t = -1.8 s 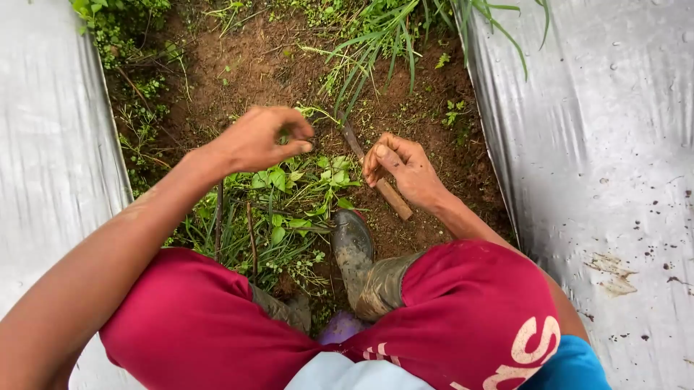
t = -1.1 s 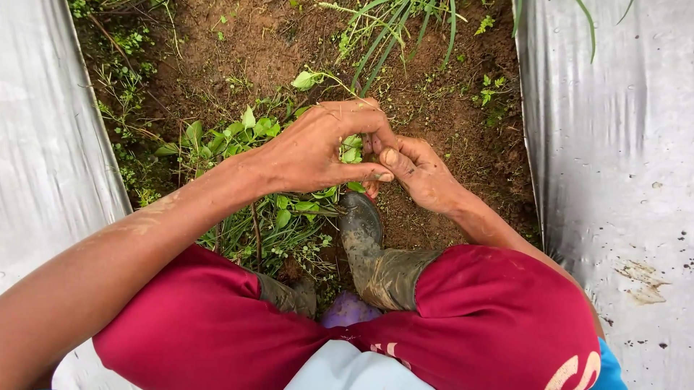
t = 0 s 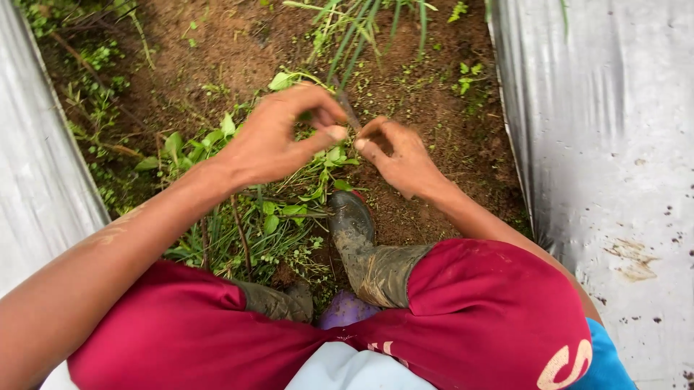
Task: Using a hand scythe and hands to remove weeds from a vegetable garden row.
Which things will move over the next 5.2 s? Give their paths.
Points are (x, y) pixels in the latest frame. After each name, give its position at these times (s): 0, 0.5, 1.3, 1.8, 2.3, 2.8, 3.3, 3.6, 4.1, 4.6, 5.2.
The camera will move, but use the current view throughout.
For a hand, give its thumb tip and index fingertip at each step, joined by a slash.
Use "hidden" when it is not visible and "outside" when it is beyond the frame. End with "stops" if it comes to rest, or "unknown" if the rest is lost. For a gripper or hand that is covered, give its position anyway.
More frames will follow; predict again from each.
small leafy weed sprig: (470, 76) (470, 76) (436, 44) hidden hidden hidden hidden hidden hidden hidden hidden
left hand: (336, 135)/(340, 124) (463, 98)/(458, 59) (431, 49)/(434, 48) (398, 1)/(394, 2) (404, 16)/(400, 15) outside (398, 3)/outside (306, 90)/(307, 84) (259, 121)/(256, 121) (249, 113)/(249, 112) (253, 164)/(252, 130)
right hand: (361, 145)/(359, 139) (413, 140)/(420, 122) (419, 128)/(424, 104) (417, 129)/(424, 106) (418, 129)/(421, 110) (420, 131)/(423, 111) (418, 130)/(420, 109) (417, 118)/(420, 97) outside outside (328, 146)/(348, 135)

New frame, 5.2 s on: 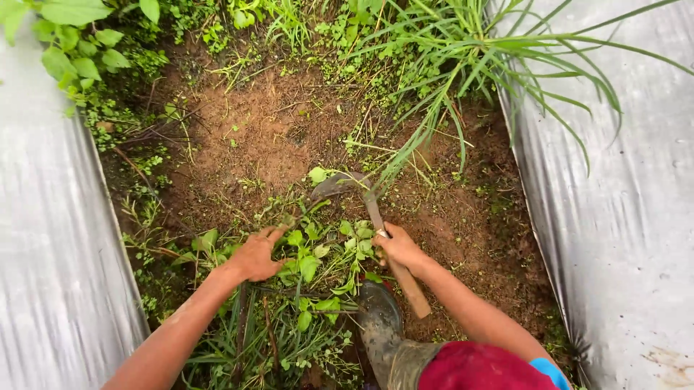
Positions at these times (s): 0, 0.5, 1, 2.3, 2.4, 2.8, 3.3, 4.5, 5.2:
sickle with wooden handle: (377, 220) (392, 251) (451, 240) (482, 226) (486, 224) (528, 186) (608, 83) (493, 113) (492, 114)
large clump of long-bladed grass: (472, 52) (472, 52) (472, 52) (472, 52) (472, 52) (415, 46) (403, 73) (395, 91) (379, 98)
left hand: (288, 262)/(286, 226) (264, 253)/(257, 231) (279, 244)/(264, 216) (513, 128)/(542, 94) (516, 130)/(551, 102) (477, 72)/(467, 32) (452, 67)/(459, 55) (429, 91)/(437, 74) (410, 93)/(419, 84)
right hand: (362, 245)/(376, 229) (390, 264)/(391, 263) (448, 254)/(443, 267) (461, 237)/(458, 242) (464, 238)/(461, 241) (505, 206)/(499, 216) (554, 113)/(551, 114) (463, 129)/(464, 128) (465, 135)/(467, 134)

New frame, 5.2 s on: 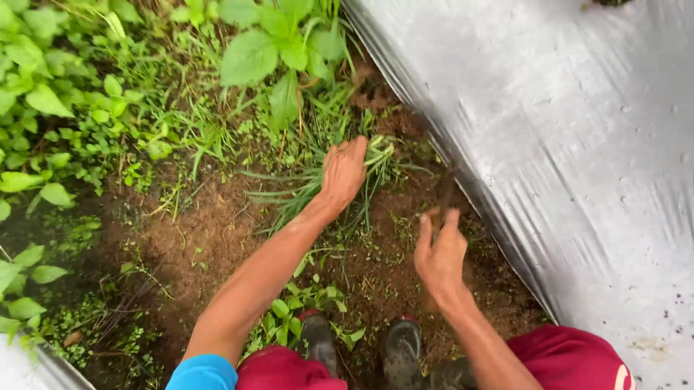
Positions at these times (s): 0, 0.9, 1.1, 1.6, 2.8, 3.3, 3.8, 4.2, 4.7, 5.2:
sickle with wooden handle: (446, 197) (423, 170) (411, 209) (422, 235) (382, 184) (385, 179) (334, 209) (351, 214) (375, 196) (392, 194)
large clump of long-bladed grass: (331, 182) (320, 206) (320, 214) (294, 198) (212, 204) (202, 204) (253, 174) (251, 167) (219, 179) (223, 191)
left hand: (359, 165)/(365, 157) (348, 188)/(356, 183) (349, 196)/(359, 192) (326, 187)/(336, 185) (242, 204)/(263, 190) (241, 203)/(265, 192) (300, 190)/(335, 176) (287, 181)/(298, 178) (261, 181)/(270, 179) (255, 188)/(272, 184)
right hand: (427, 225)/(429, 221) (401, 198)/(403, 192) (391, 227)/(389, 223) (401, 239)/(387, 248) (373, 194)/(354, 202) (364, 180)/(342, 193) (336, 212)/(328, 214) (351, 226)/(335, 236) (362, 206)/(346, 215) (367, 190)/(348, 203)

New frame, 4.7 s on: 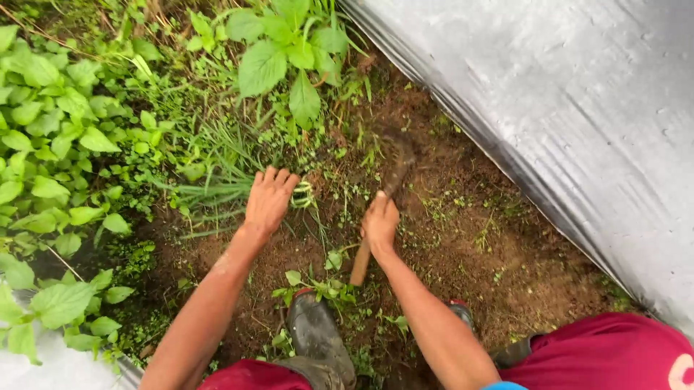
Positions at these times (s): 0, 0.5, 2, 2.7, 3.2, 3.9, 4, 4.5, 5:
sickle with wooden handle: (395, 181) (412, 175) (402, 168) (327, 173) (371, 144) (322, 220) (337, 223) (327, 226) (315, 209)
large clump of long-bladed grass: (244, 191) (249, 201) (213, 207) (214, 223) (211, 240) (212, 254) (214, 258) (211, 262) (217, 262)
left hand: (283, 186)/(291, 183) (279, 194)/(294, 187) (245, 202)/(262, 176) (244, 217)/(261, 198) (242, 238)/(259, 224) (246, 255)/(264, 250) (252, 258)/(268, 254) (254, 262)/(269, 256) (261, 269)/(274, 263)
right hand: (384, 192)/(369, 204) (386, 176)/(370, 191) (378, 176)/(360, 187) (329, 180)/(321, 202) (352, 161)/(338, 176) (322, 228)/(318, 260) (338, 235)/(331, 256) (327, 237)/(320, 257) (313, 218)/(310, 238)

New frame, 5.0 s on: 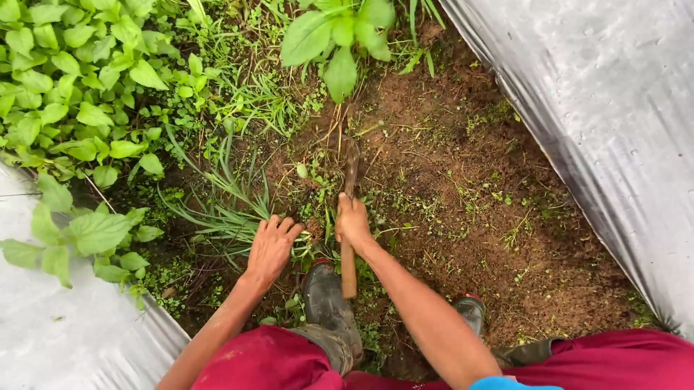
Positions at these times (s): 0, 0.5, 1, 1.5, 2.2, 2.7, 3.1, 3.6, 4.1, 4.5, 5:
sickle with wooden handle: (350, 184) (417, 125) (395, 239) (368, 222) (422, 187) (445, 217) (450, 206) (459, 183) (425, 171) (464, 145) (442, 87)
large clump of long-bladed grass: (245, 222) (256, 230) (305, 212) (235, 213) (244, 223) (251, 225) (258, 223) (290, 231) stops
broad-leaved weed plant: (342, 27) (342, 27) (342, 27) (342, 27) (342, 27) (342, 27) (342, 27) (342, 27) (342, 27) (342, 27) (315, 19)
small tuft of grass: hidden hidden (408, 33) (408, 33) (408, 33) (408, 33) (408, 33) (408, 33) (408, 33) outside (366, 1)
left hand: (286, 236)/(299, 233) (302, 237)/(314, 233) (344, 248)/(373, 200) (266, 202)/(270, 183) (285, 222)/(280, 199) (289, 225)/(286, 201) (298, 222)/(299, 197) (423, 105)/(407, 51) (359, 99)/(362, 98) (379, 27)/outside (372, 37)/(380, 32)
right hand: (347, 194)/(341, 213) (399, 139)/(384, 154) (390, 250)/(382, 268) (368, 229)/(360, 248) (398, 195)/(385, 206) (424, 225)/(407, 238) (427, 212)/(411, 224) (444, 188)/(425, 200) (412, 181)/(401, 194) (439, 154)/(424, 167) (427, 87)/(414, 98)

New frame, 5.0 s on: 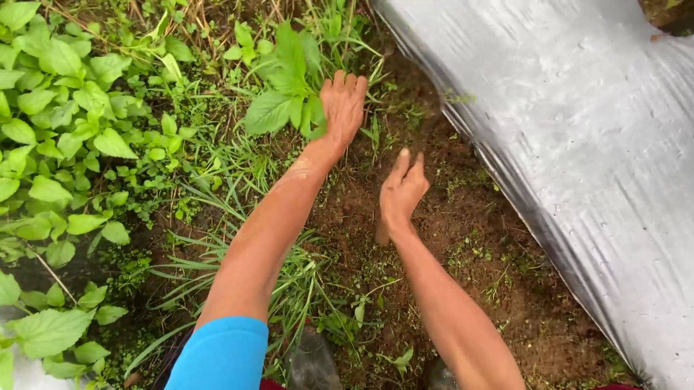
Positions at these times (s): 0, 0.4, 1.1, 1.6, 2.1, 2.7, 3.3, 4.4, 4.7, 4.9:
sickle with wooden handle: (418, 146) (403, 164) (367, 170) (350, 159) (370, 149) (341, 106) (338, 144) (331, 57) (291, 190) (342, 120)
broad-leaved weed plant: (291, 92) (273, 88) (260, 89) (260, 89) (260, 89) (260, 89) (260, 89) (260, 89) (232, 167) (225, 170)
small tuft of grass: (342, 63) (326, 75) (255, 156) (227, 175) (227, 176) (223, 182) (216, 191) (216, 195) (225, 231) (229, 241)
left hand: (346, 86)/(355, 83) (340, 104)/(339, 105) (265, 173)/(268, 175) (243, 193)/(251, 193) (245, 201)/(249, 195) (244, 202)/(249, 196) (240, 202)/(240, 208) (241, 206)/(243, 216) (255, 241)/(262, 252) (253, 252)/(256, 269)
right hand: (403, 146)/(390, 154) (393, 179)/(380, 194) (349, 179)/(336, 192) (342, 166)/(324, 182) (350, 159)/(334, 168) (324, 125)/(312, 142) (325, 152)/(316, 169) (312, 77)/(303, 95) (290, 194)/(289, 228) (328, 136)/(315, 154)

